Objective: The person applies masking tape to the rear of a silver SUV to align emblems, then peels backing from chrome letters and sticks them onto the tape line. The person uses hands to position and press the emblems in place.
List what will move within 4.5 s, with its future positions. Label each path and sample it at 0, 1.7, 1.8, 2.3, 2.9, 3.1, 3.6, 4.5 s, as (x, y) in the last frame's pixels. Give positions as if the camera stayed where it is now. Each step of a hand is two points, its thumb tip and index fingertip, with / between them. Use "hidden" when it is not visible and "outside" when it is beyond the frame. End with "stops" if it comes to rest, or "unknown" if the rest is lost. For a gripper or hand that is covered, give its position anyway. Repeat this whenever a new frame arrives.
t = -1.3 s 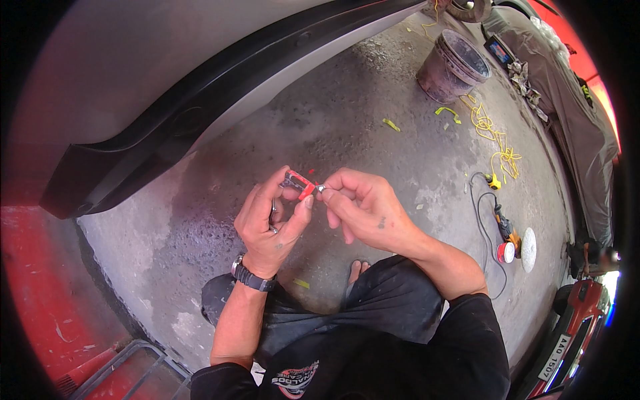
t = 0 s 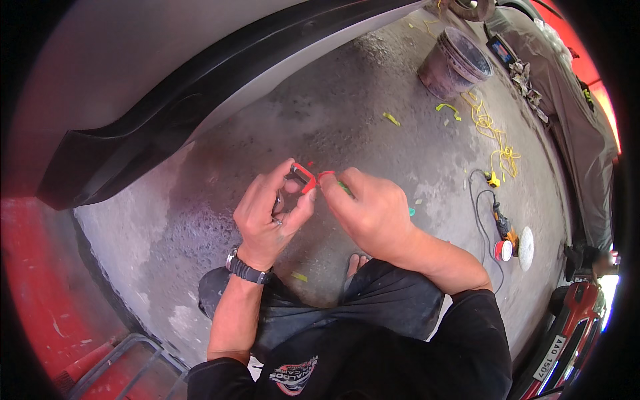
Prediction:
chrome letter R emblem: (301, 179) (329, 181) (330, 182) (326, 184) (326, 191) (334, 191) (342, 169) (321, 184)
green utility knife: (345, 188) (355, 195) (355, 195) (352, 196) (348, 202) (361, 204) (368, 199) (343, 229)
small slim metal piece: (277, 207) (276, 222) (279, 223) (282, 216) (286, 210) (284, 205) (287, 203) (275, 211)
red adhesive backing strip: (324, 175) (333, 150) (334, 150) (328, 154) (326, 162) (338, 159) (338, 140) (312, 155)
red adhesive backing strip: (309, 185) hidden hidden hidden hidden (320, 196) (321, 208) (314, 214)
left hand: (304, 192)/(291, 162) (312, 203)/(308, 196) (314, 204)/(310, 197) (313, 202)/(313, 199) (312, 204)/(312, 205) (307, 196)/(310, 201) (318, 189)/(320, 181) (308, 194)/(297, 166)
right hand: (336, 202)/(330, 182) (331, 202)/(331, 156) (331, 202)/(331, 156) (333, 206)/(328, 163) (329, 209)/(326, 168) (333, 208)/(336, 162) (351, 181)/(332, 148) (316, 191)/(307, 168)

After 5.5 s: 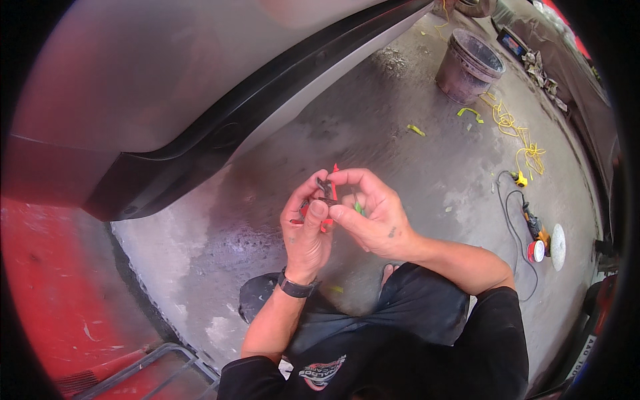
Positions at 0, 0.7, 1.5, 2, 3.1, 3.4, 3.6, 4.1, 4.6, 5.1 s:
chrome letter R emblem: (326, 193) (302, 210) (306, 212) (308, 213) (325, 203) (331, 203) (333, 204) (339, 205) (315, 199) (297, 189)
green utility knife: (359, 209) (339, 204) (334, 207) (334, 208) (373, 200) (371, 205) (370, 205) (364, 208) (457, 182) (442, 276)
red adhesive backing strip: (336, 168) (344, 173) (353, 179) (353, 179) (355, 172) (347, 179) (347, 181) (396, 174) (437, 168) (442, 265)
red adhesive backing strip: (326, 222) (287, 231) (288, 232) (289, 232) (316, 226) (321, 234) (324, 235) (329, 237) (301, 226) (285, 211)
left hand: (314, 199)/(318, 170) (272, 214)/(314, 191) (276, 214)/(319, 195) (279, 214)/(320, 195) (313, 213)/(327, 184) (330, 219)/(332, 186) (336, 218)/(335, 187) (342, 218)/(339, 189) (293, 204)/(308, 182) (287, 187)/(300, 174)
right hand: (334, 207)/(330, 179) (340, 206)/(332, 213) (337, 210)/(327, 212) (338, 208)/(328, 214) (349, 202)/(353, 183) (347, 207)/(347, 190) (348, 204)/(348, 191) (350, 207)/(353, 197) (439, 173)/(441, 175) (445, 281)/(445, 280)

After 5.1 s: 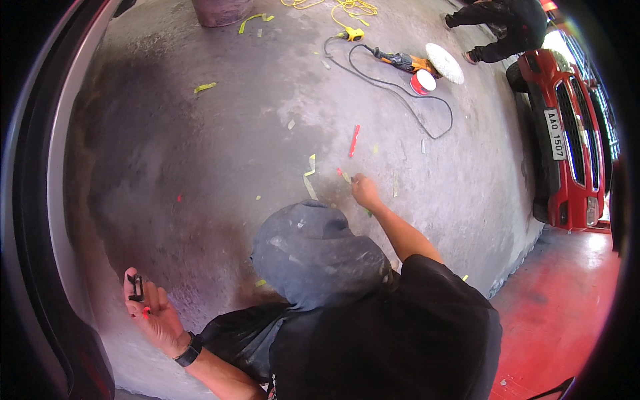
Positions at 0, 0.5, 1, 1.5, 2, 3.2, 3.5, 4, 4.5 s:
chrome letter R emblem: (135, 287) (142, 271) (139, 265) (160, 277) (165, 276) (167, 275) (178, 280) (190, 271) (204, 275)
small slim metal piece: hidden hidden (159, 292) (156, 297) (158, 297) (157, 307) (157, 310) (174, 306) (182, 310)
red adhesive backing strip: (146, 312) (146, 297) (144, 288) (171, 292) (174, 292) (135, 261) (166, 294) (162, 267) (159, 237)
left hand: (125, 301)/(129, 268) (130, 279)/(139, 250) (126, 276)/(140, 248) (149, 284)/(163, 262) (153, 287)/(166, 261) (138, 271)/(157, 269) (159, 280)/(159, 277) (201, 285)/(170, 258) (206, 284)/(186, 269)
right hand: (354, 182)/(354, 180) (347, 201)/(352, 204) (369, 205)/(363, 197) (179, 296)/(141, 282) (178, 285)/(152, 279) (177, 298)/(178, 287) (183, 302)/(194, 292) (143, 240)/(204, 273) (149, 266)/(221, 276)

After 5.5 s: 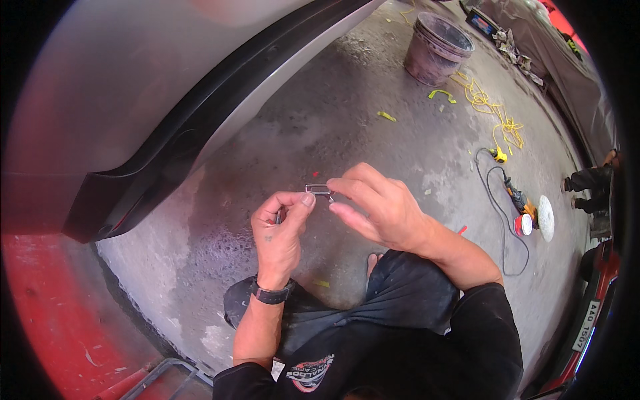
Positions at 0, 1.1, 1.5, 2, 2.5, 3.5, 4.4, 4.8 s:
small slim metal piece: (279, 215) (279, 219) (276, 213) (131, 276) hidden hidden hidden hidden
left hand: (307, 198)/(306, 199) (298, 192)/(307, 201) (289, 187)/(293, 200) (120, 206)/(127, 209) unknown

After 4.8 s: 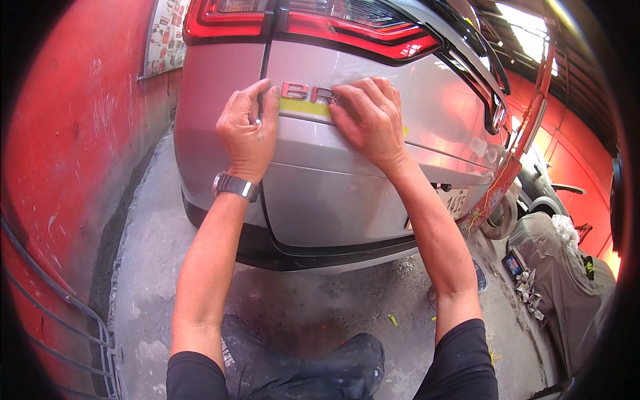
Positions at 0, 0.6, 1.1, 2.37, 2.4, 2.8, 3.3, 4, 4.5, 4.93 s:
left hand: (274, 91)/(266, 83) (274, 90)/(267, 82) (275, 91)/(267, 82) (279, 95)/(263, 86) (279, 95)/(263, 86) (283, 96)/(277, 82) (272, 92)/(268, 78) (294, 103)/(304, 70) (290, 101)/(303, 72) (297, 99)/(310, 75)

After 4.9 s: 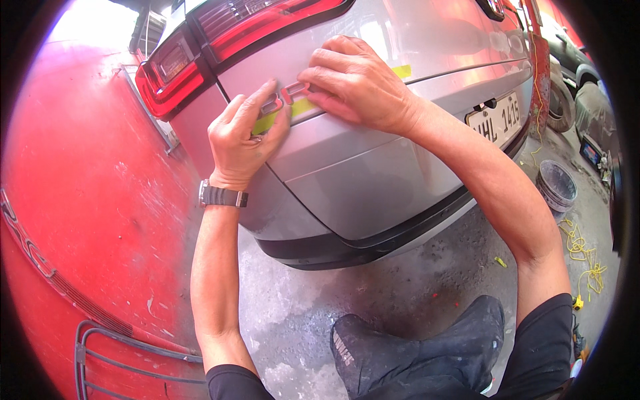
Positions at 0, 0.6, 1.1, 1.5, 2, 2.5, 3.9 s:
left hand: (281, 109)/(274, 82) (283, 106)/(280, 86) (284, 105)/(280, 84) (283, 105)/(281, 89) stops
right hand: (317, 93)/(305, 77) (315, 95)/(305, 79) (317, 88)/(306, 77) (314, 90)/(305, 78) (314, 91)/(305, 78) (314, 86)/(306, 76) (343, 116)/(327, 91)

